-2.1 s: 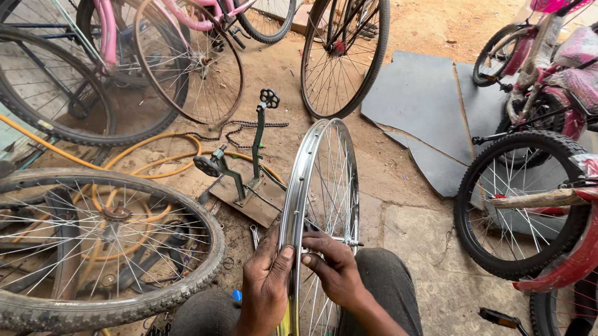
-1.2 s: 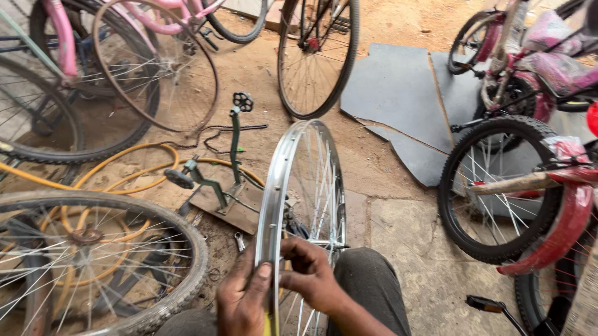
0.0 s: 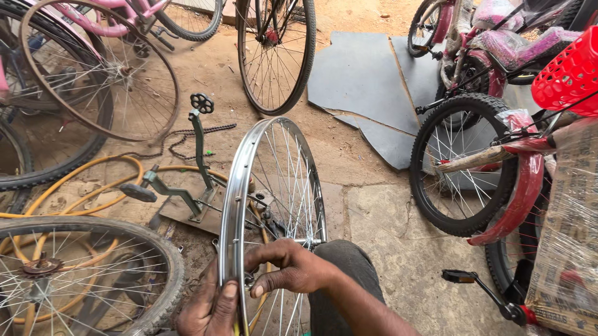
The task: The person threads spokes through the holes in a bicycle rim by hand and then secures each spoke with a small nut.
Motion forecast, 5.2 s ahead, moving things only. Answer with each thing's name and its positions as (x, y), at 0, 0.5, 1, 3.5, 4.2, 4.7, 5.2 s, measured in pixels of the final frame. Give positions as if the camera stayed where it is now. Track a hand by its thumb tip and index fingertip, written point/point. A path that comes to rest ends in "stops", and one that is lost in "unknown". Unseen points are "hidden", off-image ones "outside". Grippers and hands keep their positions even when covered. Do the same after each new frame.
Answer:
silver spoked bicycle rim: (273, 233) (274, 238) (275, 233) (275, 221) (270, 244) (270, 250) (264, 253)
left hand: (231, 286)/(223, 255) (233, 278)/(229, 248) (229, 281)/(222, 251) (223, 263)/(226, 243) (226, 272)/(222, 244) (228, 277)/(229, 246) (224, 277)/(225, 246)
right hand: (256, 289)/(244, 278) (253, 277)/(234, 283) (235, 301)/(234, 282) (245, 262)/(233, 255) (227, 278)/(239, 275) (243, 280)/(235, 276) (239, 287)/(233, 276)

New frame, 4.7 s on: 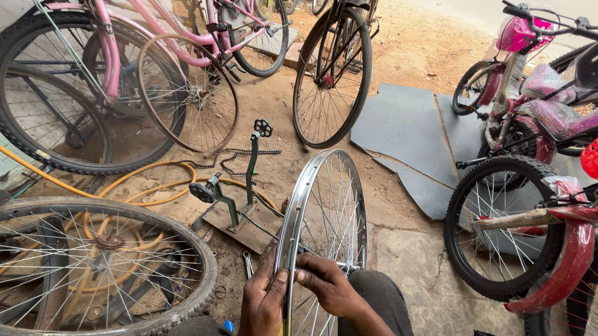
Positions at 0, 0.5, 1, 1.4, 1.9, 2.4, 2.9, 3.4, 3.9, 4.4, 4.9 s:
silver spoked bicycle rim: (322, 254) (318, 255) (316, 255) (313, 260) (308, 266) (307, 270) (308, 268) (311, 268) (311, 267) (307, 273) (302, 278)
small metal spoke wrench: hidden hidden hidden hidden (291, 279) hidden hidden hidden hidden (311, 280) (319, 293)
left hand: (283, 270)/(284, 245) (282, 269)/(282, 244) (281, 271)/(284, 245) (277, 274)/(278, 248) (268, 260)/(280, 252) (273, 275)/(286, 265) (274, 279)/(285, 264) (280, 282)/(288, 262) (282, 283)/(290, 263) (263, 272)/(286, 257) (268, 266)/(291, 250)
right hand: (295, 277)/(286, 273) (292, 281)/(286, 272) (286, 288)/(285, 276) (281, 282)/(292, 280) (285, 292)/(288, 288) (293, 275)/(282, 270) (285, 301)/(285, 288) (295, 281)/(291, 281) (290, 279)/(299, 289) (308, 290)/(307, 278) (295, 281)/(309, 283)

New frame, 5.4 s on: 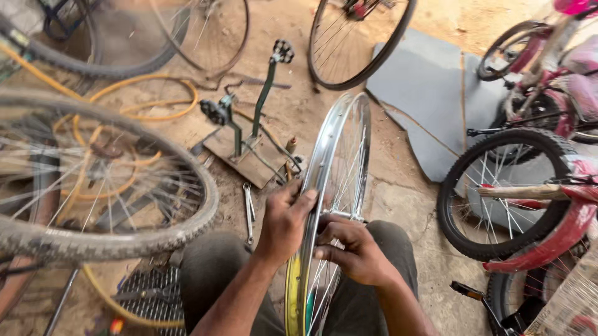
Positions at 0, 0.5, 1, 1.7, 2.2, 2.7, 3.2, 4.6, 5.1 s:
silver spoked bicycle rim: (330, 213) (345, 213) (345, 209) (347, 207) (350, 206) (344, 205) (344, 208) (346, 207) (345, 201)
left hand: (310, 194)/(321, 203) (316, 216)/(328, 213) (320, 222)/(330, 212) (323, 224)/(334, 211) (324, 226)/(332, 209) (320, 220)/(331, 206) (320, 218)/(328, 201) (316, 215)/(328, 206) (315, 206)/(325, 213)
right hand: (315, 254)/(320, 245) (331, 236)/(333, 229) (323, 242)/(316, 224) (325, 252)/(314, 213) (318, 227)/(329, 231) (326, 241)/(323, 229) (320, 236)/(311, 231) (332, 239)/(319, 215) (303, 275)/(301, 239)

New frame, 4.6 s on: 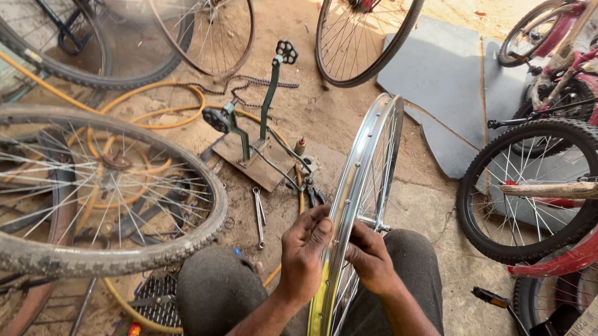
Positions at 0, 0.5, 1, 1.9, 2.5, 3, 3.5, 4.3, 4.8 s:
silver spoked bicycle rim: (357, 215) (356, 207) (356, 214) (352, 215) (351, 216) (351, 218) (354, 225) (354, 221) (346, 224)
small metal spoke wrench: hidden hidden (325, 264) (335, 250) (342, 241) (345, 239) (348, 237) (350, 238) (345, 231)
left hand: (325, 223)/(338, 213) (325, 214)/(335, 220) (319, 220)/(327, 220) (324, 223)/(333, 202) (323, 225)/(333, 205) (325, 227)/(337, 209) (307, 216)/(327, 207) (311, 209)/(331, 203) (322, 228)/(337, 228)
right hand: (343, 247)/(329, 222) (314, 283)/(311, 245) (316, 262)/(320, 257) (333, 234)/(320, 215) (324, 232)/(335, 236) (330, 242)/(330, 229) (340, 244)/(329, 221) (331, 222)/(345, 233) (340, 243)/(346, 234)

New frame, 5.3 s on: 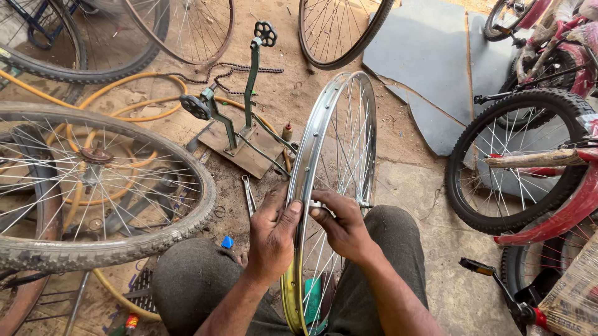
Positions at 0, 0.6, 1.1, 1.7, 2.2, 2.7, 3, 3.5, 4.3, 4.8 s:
small metal spoke wrench: (316, 204) hidden hidden hidden hidden (327, 210) hidden hidden (320, 212) (317, 211)
left hand: (297, 203)/(306, 186) (301, 204)/(307, 183) (300, 209)/(308, 188) (303, 210)/(310, 188) (280, 201)/(297, 186) (304, 209)/(309, 186) (305, 210)/(310, 186) (304, 210)/(310, 186) (300, 211)/(305, 187) (305, 213)/(308, 189)
right hand: (312, 209)/(304, 196) (304, 225)/(305, 192) (305, 210)/(313, 210) (309, 214)/(316, 209) (314, 218)/(310, 203) (321, 216)/(316, 205) (315, 226)/(303, 208) (316, 217)/(304, 207) (314, 221)/(313, 212) (307, 217)/(312, 207)

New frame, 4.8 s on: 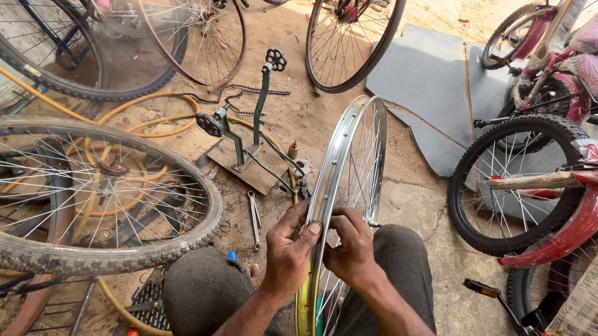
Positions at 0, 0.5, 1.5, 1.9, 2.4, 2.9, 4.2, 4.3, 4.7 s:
small metal spoke wrench: (326, 226) (323, 225) (332, 239) (331, 238) (329, 236) (337, 232) (319, 250) (321, 248) (324, 223)
left hand: (317, 226)/(320, 204) (306, 208)/(314, 205) (320, 224)/(324, 200) (316, 221)/(324, 206) (315, 226)/(323, 208) (300, 217)/(316, 203) (305, 215)/(315, 215) (306, 213)/(316, 213) (308, 215)/(317, 203)
right hand: (316, 232)/(322, 222) (319, 238)/(320, 231) (316, 222)/(328, 223) (330, 235)/(328, 229) (325, 241)/(317, 236) (318, 219)/(333, 225) (314, 254)/(319, 249) (320, 259)/(321, 249) (322, 229)/(315, 218)

